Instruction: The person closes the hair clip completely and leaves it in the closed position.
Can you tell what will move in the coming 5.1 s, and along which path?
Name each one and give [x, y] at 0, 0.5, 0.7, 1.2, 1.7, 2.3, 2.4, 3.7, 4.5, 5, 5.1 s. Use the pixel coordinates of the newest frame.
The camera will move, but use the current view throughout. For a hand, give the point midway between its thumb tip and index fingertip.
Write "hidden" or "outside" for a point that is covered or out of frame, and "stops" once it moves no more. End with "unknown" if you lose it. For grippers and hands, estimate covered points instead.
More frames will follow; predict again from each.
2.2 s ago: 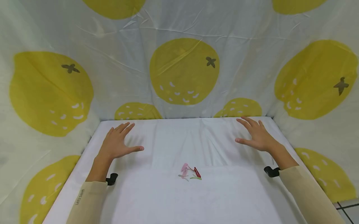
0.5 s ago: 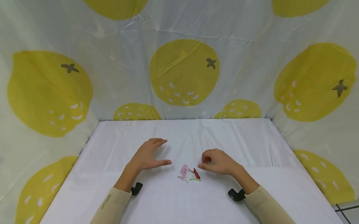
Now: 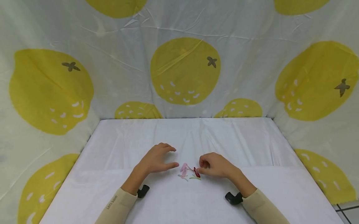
red hair clip: [197, 172] [196, 169] [195, 169] [193, 168] [193, 164] [191, 160] [190, 159] [188, 132] stops
left hand: [173, 158] [180, 163] [181, 165] [184, 166] [185, 164] [186, 161] [186, 160] [181, 135] stops
right hand: [196, 170] [193, 173] [193, 172] [190, 172] [191, 167] [190, 161] [189, 159] [186, 135] stops

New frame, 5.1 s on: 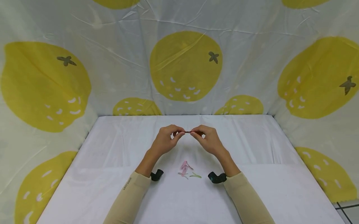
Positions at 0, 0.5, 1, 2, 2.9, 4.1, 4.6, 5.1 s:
left hand: [181, 134] [180, 134] [181, 134] [179, 134] [178, 131] [177, 130] [176, 131] [174, 134]

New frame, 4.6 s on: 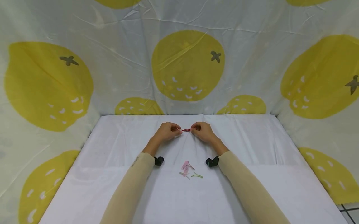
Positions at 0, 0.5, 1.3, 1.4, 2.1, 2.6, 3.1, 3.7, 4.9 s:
orange hair clip: [192, 167] [192, 167] [192, 167] [192, 167] [192, 167] [192, 167] [190, 167] [188, 165] [188, 160]
left hand: [177, 131] [175, 133] [175, 143] [175, 144] [180, 163] [183, 168] [184, 169] [184, 167] [184, 162]
right hand: [187, 129] [190, 130] [191, 140] [191, 143] [191, 161] [188, 170] [188, 171] [187, 168] [186, 163]

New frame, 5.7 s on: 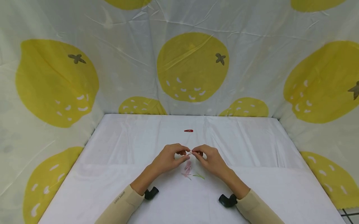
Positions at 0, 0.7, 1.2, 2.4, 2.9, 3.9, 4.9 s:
orange hair clip: [190, 153] [189, 143] [191, 136] [191, 139] [191, 139] [191, 139] [190, 128]
left hand: [186, 156] [184, 144] [186, 138] [184, 141] [184, 141] [184, 140] [182, 128]
right hand: [189, 154] [189, 144] [191, 138] [190, 141] [191, 141] [191, 141] [189, 128]

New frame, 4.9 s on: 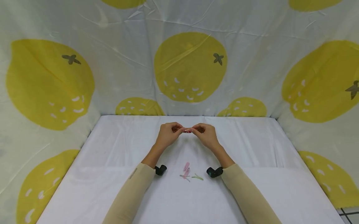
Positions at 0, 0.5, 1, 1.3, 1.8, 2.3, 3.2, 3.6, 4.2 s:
left hand: [180, 129] [179, 131] [179, 133] [179, 134] [179, 134] [178, 136] [167, 141] [162, 142] [165, 145]
right hand: [187, 129] [187, 131] [188, 133] [187, 133] [187, 134] [189, 135] [200, 138] [204, 139] [202, 143]

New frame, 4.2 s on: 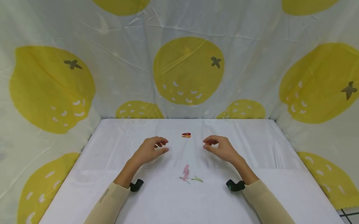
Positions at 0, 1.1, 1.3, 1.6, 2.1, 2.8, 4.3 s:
green hair clip: [197, 180] [197, 180] [197, 180] [197, 180] [195, 179] [195, 169] [190, 149]
left hand: [164, 147] [177, 168] [178, 170] [179, 173] [181, 175] [184, 172] [185, 152]
right hand: [201, 145] [194, 171] [195, 175] [196, 180] [195, 181] [194, 172] [188, 151]

